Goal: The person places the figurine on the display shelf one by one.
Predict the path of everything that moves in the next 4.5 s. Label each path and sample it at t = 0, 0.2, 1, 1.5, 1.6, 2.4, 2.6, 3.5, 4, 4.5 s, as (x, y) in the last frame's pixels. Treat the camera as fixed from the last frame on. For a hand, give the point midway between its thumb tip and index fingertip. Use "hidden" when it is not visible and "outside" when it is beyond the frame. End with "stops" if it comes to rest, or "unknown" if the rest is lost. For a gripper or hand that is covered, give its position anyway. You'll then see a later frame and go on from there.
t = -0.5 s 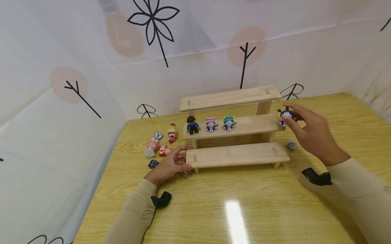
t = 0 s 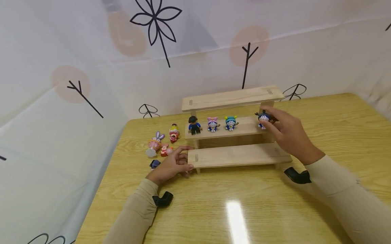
cat figurine with dark hat: (264, 120) (257, 121) (252, 121) stops
right hand: (267, 115) (260, 117) (256, 117) (263, 115) (268, 116) (302, 114) (303, 118) (296, 145) stops

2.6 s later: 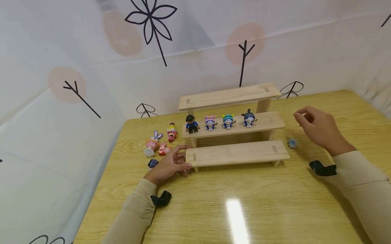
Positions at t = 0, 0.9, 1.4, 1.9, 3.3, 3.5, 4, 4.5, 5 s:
small light blue figurine: (292, 144) (291, 142) (292, 142) (290, 142) (291, 114) (291, 113) (293, 110) (283, 114) (272, 118)
right hand: (300, 116) (294, 143) (293, 144) (291, 144) (296, 115) (296, 114) (298, 109) (289, 113) (279, 117)

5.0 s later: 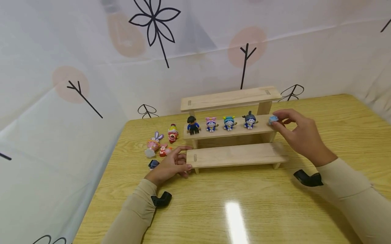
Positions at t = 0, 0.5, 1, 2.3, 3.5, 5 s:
left hand: (198, 157) (198, 157) (198, 157) (198, 156) (178, 134) (159, 140)
right hand: (280, 119) (277, 120) (277, 120) (286, 140) (283, 149) (283, 150)

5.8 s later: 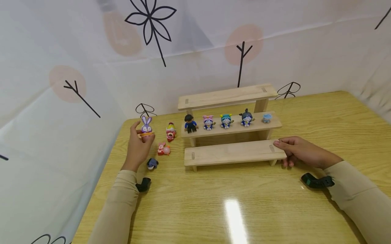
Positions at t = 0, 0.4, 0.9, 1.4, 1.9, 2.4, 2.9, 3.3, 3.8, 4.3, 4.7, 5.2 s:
purple rabbit cupcake figurine: (146, 131) (146, 126) (162, 125) (190, 130) (213, 135) (239, 134) (264, 137) (271, 139) (273, 143) stops
left hand: (151, 127) (150, 121) (167, 120) (195, 125) (222, 132) (248, 130) (273, 134) (280, 137) (282, 142) (281, 141) (274, 143) (249, 143)

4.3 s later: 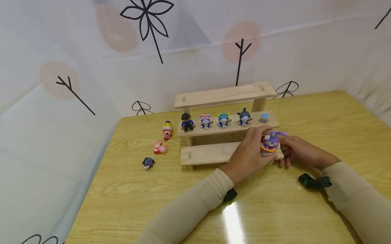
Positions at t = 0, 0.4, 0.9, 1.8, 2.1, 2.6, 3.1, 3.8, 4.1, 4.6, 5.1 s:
left hand: (279, 141) (272, 143) (247, 142) (181, 114) (175, 112) (174, 123) (174, 127) stops

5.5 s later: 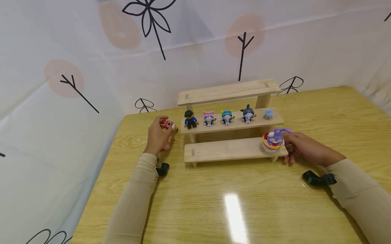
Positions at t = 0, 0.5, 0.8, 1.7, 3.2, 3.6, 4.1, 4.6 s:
pink bear figurine with yellow hat: (168, 125) (165, 120) (163, 115) (165, 107) (233, 130) (243, 134) (246, 139) (248, 142)
left hand: (175, 122) (170, 114) (166, 108) (167, 102) (242, 127) (253, 131) (256, 135) (258, 138)

